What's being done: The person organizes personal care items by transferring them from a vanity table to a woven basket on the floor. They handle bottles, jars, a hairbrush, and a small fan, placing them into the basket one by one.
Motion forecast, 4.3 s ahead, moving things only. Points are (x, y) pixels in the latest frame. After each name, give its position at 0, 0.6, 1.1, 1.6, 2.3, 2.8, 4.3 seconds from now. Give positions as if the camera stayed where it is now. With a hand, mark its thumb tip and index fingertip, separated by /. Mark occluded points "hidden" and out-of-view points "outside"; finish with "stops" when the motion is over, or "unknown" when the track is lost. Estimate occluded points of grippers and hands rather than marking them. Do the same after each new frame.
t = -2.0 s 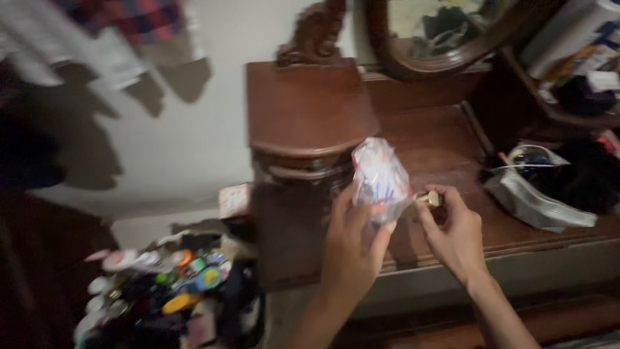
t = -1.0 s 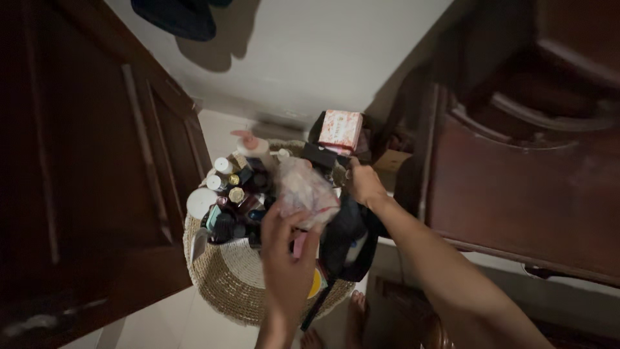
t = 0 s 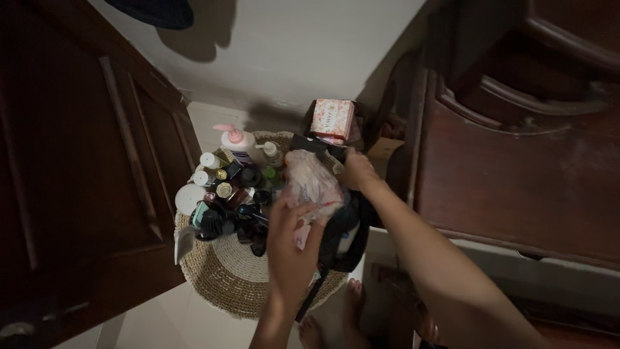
clear plastic bag with red and white contents: (312, 186) (369, 214) (365, 220) (356, 229) (369, 242) (382, 255) hidden
left hand: (322, 219)/(315, 207) (374, 246)/(376, 229) (356, 241)/(356, 224) (348, 248)/(353, 221) (370, 221)/(367, 198) outside outside
right hand: (337, 175)/(350, 153) (393, 205)/(380, 187) (377, 236)/(372, 220) (392, 234)/(377, 210) (398, 228)/(394, 213) outside outside

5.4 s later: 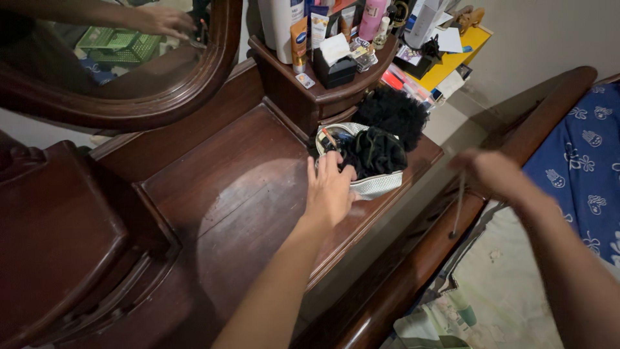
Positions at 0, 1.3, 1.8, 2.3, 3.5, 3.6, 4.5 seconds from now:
black fluffy hairpiece: (392, 114) (367, 141) (355, 153) (412, 195) (551, 344) (556, 345) (578, 328)
white mesh pouch of accessories: (362, 161) (360, 183) (345, 186) (384, 227) hidden hidden hidden
left hand: (357, 196)/(351, 178) (347, 192)/(342, 182) (338, 194)/(334, 187) (375, 238)/(372, 216) (500, 332)/(500, 313) (503, 323)/(501, 302) (360, 162)/(354, 154)
right hand: (462, 171)/(455, 164) (384, 128)/(390, 102) (369, 153)/(374, 135) (434, 195)/(441, 176) (570, 344)/(604, 344) (586, 338)/outside (379, 152)/(378, 142)

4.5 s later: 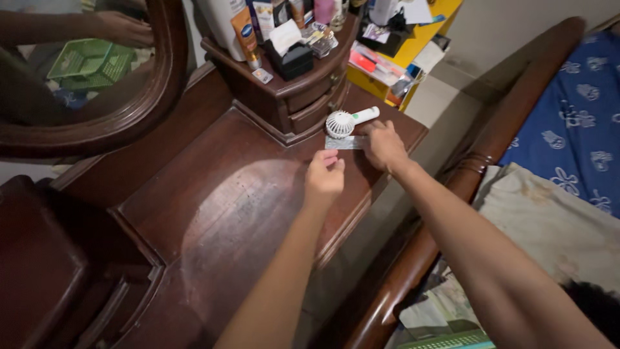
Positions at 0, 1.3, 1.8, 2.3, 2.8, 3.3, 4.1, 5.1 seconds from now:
small white handheld fan: (346, 121) (359, 125) (485, 183) (521, 218) (536, 222) (575, 232) hidden hidden
flat silver sachet: (346, 142) (333, 171) (462, 233) (499, 250) (521, 249) hidden hidden hidden
white lotion bottle with blue cap: (228, 24) (228, 24) (228, 24) (228, 24) (228, 24) (228, 24) outside outside
left hand: (342, 159)/(335, 150) (328, 169)/(318, 158) (467, 206)/(460, 191) (483, 212)/(480, 202) (460, 186)/(456, 177) (335, 117)/(329, 104) (223, 29)/outside outside
right hand: (362, 143)/(360, 133) (364, 142)/(375, 134) (467, 207)/(473, 197) (504, 233)/(514, 235) (508, 195)/(533, 189) (350, 85)/(361, 65) outside outside

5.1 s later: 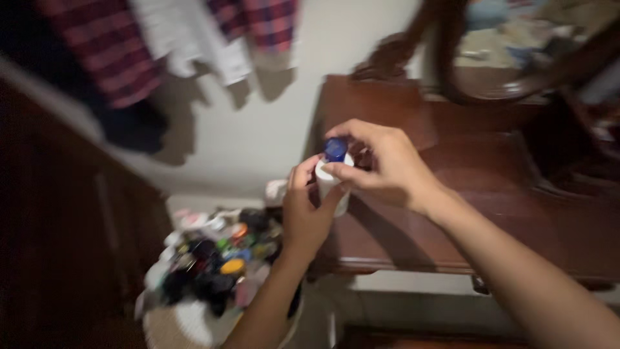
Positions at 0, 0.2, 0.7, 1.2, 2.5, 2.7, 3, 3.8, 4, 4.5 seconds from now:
white lotion bottle with blue cap: (333, 174) (235, 244) (199, 346) (201, 337) hidden hidden hidden hidden hidden (181, 343)
white lotion bottle with blue cap: outside outside outside outside outside outside outside (577, 86) (523, 124) (269, 300)
left hand: (345, 183)/(320, 154) (257, 249)/(230, 221) (214, 345)/(199, 329) (214, 338)/(202, 321) (515, 162)/(514, 135) (564, 133)/(564, 108) (596, 111)/(596, 82) (562, 112)/(549, 77) (504, 152)/(492, 115) (303, 295)/(282, 274)
right hand: (329, 168)/(330, 139) (221, 248)/(218, 217) outside/(195, 331) (206, 340)/(195, 326) (561, 143)/(564, 138) (619, 114)/outside outside (583, 82)/(616, 49) (526, 118)/(544, 87) (282, 291)/(278, 260)

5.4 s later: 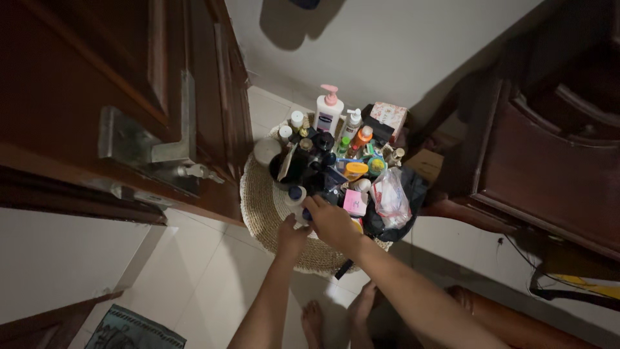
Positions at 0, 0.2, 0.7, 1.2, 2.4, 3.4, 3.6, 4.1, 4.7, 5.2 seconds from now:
white lotion bottle with blue cap: (304, 217) (302, 214) (298, 205) stops
orange tube: hidden hidden hidden hidden outside outside outside (533, 146) (316, 223) hidden
small white tube: hidden hidden hidden hidden outside outside outside (540, 152) hidden hidden
left hand: (310, 225)/(300, 214) (308, 225)/(293, 209) (304, 233)/(284, 209) (369, 167)/(360, 148) outside outside outside (527, 134)/(519, 129) (317, 221)/(312, 221) (313, 218)/(311, 216)
right hand: (312, 225)/(306, 204) (313, 223)/(306, 201) (311, 223)/(306, 200) (377, 170)/(376, 154) outside outside outside (566, 145)/(566, 142) (338, 211)/(340, 207) (328, 206)/(330, 203)

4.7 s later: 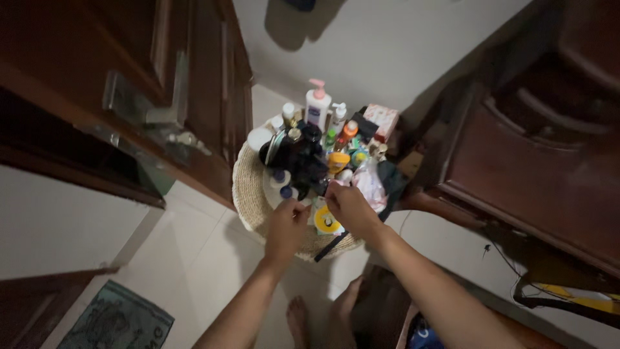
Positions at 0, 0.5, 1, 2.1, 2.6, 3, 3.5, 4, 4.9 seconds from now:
small white tube: hidden hidden (313, 198) hidden hidden hidden hidden hidden (295, 203)
black box with white tissues: outside outside outside outside outside outside outside outside (341, 218)
left hand: (308, 209)/(304, 210) (306, 210)/(304, 208) (305, 210)/(304, 200) outside outside outside outside outside (297, 234)/(294, 235)
right hand: (329, 201)/(331, 198) (321, 200)/(324, 197) (322, 201)/(323, 193) outside outside outside outside outside (330, 241)/(348, 221)

